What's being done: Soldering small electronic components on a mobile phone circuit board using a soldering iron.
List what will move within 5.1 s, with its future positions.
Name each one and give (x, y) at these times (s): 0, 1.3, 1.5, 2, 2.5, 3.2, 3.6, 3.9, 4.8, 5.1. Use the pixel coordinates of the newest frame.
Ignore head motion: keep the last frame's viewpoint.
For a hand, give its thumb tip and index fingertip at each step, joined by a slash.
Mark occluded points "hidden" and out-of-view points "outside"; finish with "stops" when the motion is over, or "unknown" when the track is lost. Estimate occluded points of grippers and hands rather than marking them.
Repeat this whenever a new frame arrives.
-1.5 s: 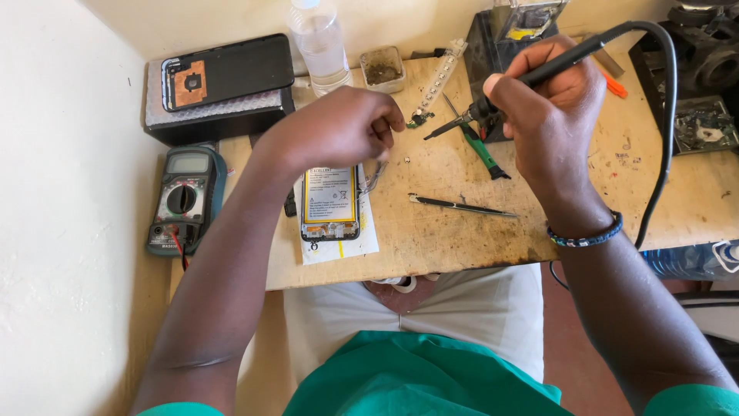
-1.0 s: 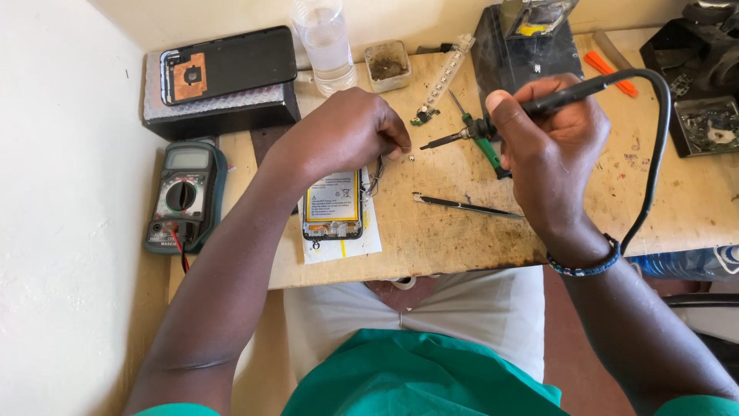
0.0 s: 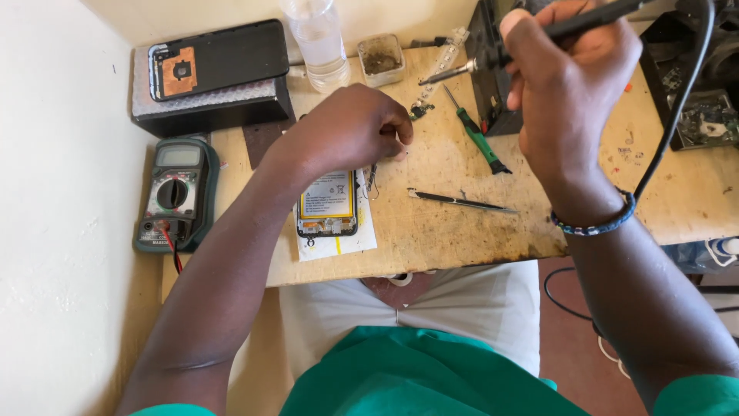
black soldering iron: (537, 39) (468, 41) (467, 44) (477, 54) (471, 60) (482, 75) (481, 80) stops
left hand: (403, 150)/(408, 143) (373, 144)/(390, 150) (378, 139)/(392, 142) (375, 128)/(396, 135) (376, 131)/(394, 138) stops
right hand: (511, 21)/(517, 56) (437, 39)/(470, 42) (440, 39)/(470, 42) (446, 48)/(465, 75) (441, 49)/(462, 84) (449, 61)/(468, 86) stops

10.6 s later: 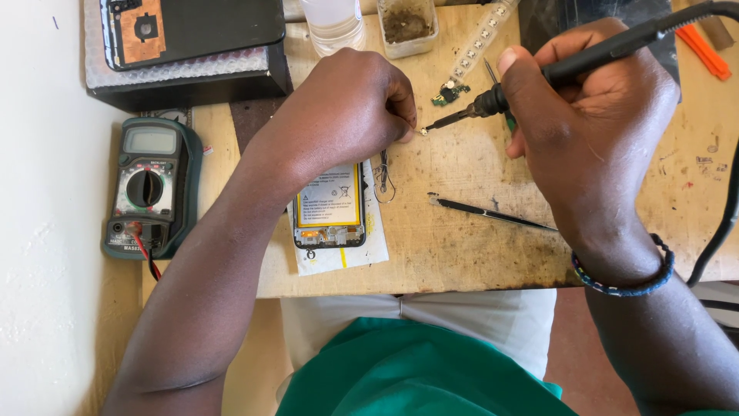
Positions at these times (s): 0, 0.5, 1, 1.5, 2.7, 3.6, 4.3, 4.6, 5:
left hand: (400, 137)/(409, 135) (399, 136)/(408, 135) (400, 138)/(409, 135) (400, 136)/(409, 135) (385, 131)/(411, 136) (391, 132)/(412, 137) (403, 139)/(408, 135) stops

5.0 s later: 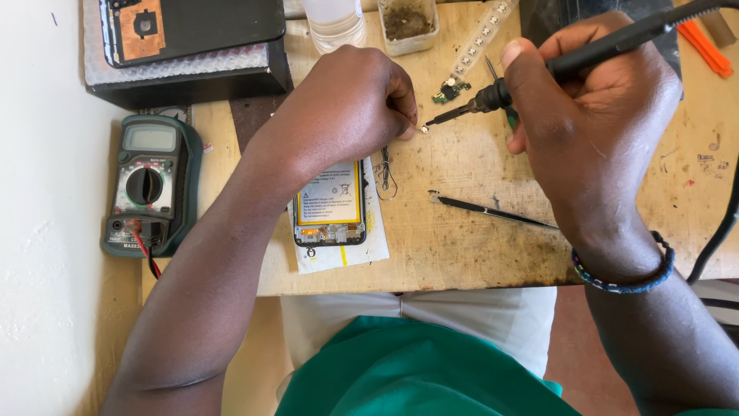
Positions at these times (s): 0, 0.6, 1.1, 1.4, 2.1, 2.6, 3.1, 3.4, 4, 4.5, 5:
black soldering iron: (547, 69) (545, 71) (549, 69) (546, 71) (546, 71) (546, 71) (548, 70) (545, 71) (549, 69) (571, 63) (586, 58)
right hand: (513, 37)/(528, 79) (508, 41)/(524, 87) (512, 36)/(526, 79) (510, 38)/(528, 83) (507, 37)/(528, 82) (510, 38)/(528, 83) (511, 38)/(529, 79) (505, 38)/(527, 83) (515, 35)/(528, 82) (541, 25)/(561, 65) (554, 15)/(566, 68)

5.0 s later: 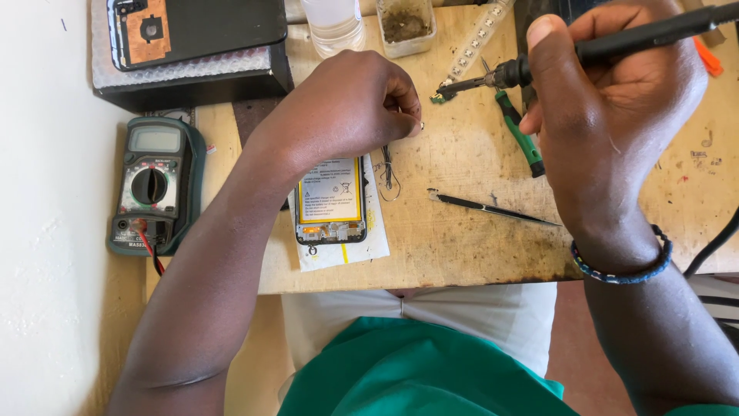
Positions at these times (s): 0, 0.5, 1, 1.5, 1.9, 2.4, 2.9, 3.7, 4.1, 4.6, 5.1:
black soldering iron: (577, 55) (570, 60) (554, 70) (537, 79) (531, 81) (523, 86) (521, 91) (518, 94) (515, 97) (564, 77) (612, 41)
bundle of thin solder wire: (388, 166) (390, 167) (390, 167) (388, 167) (393, 166) (395, 166) (398, 163) (398, 165) (397, 165) (402, 160) (396, 152)
left hand: (404, 127)/(410, 135) (406, 126)/(419, 129) (405, 131)/(416, 132) (396, 139)/(407, 140) (393, 129)/(411, 139) (398, 133)/(410, 135) (397, 126)/(411, 138) (399, 124)/(412, 138) (404, 130)/(413, 139) (409, 124)/(411, 129) (397, 117)/(406, 110)
right hand: (546, 15)/(559, 66) (538, 21)/(554, 73) (522, 34)/(538, 74) (501, 49)/(519, 86) (497, 54)/(516, 89) (493, 62)/(513, 91) (493, 65)/(512, 96) (490, 70)/(506, 98) (486, 72)/(506, 99) (527, 36)/(550, 64) outside/(623, 33)

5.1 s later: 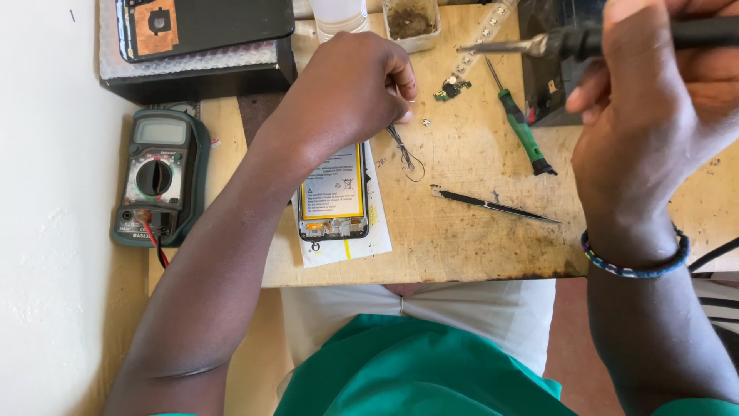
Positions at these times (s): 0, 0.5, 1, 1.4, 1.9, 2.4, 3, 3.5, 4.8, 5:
black soldering iron: (618, 39) (670, 1) outside outside outside outside outside outside outside outside
tiny silver metal component: (426, 121) (425, 124) (430, 124) (434, 125) (432, 126) (445, 100) (476, 42) (523, 36) (524, 47) (523, 48)
left hand: (403, 114)/(412, 107) (415, 120)/(430, 117) (421, 113)/(431, 114) (423, 118)/(432, 121) (419, 117)/(432, 118) (421, 123)/(431, 120) (464, 46)/(462, 42) (495, 52)/(501, 30) (505, 65)/(508, 35) (506, 67)/(507, 38)
right hand: outside/(629, 31) outside/(679, 68) outside outside outside outside outside (497, 40)/outside (504, 47)/outside (506, 44)/outside

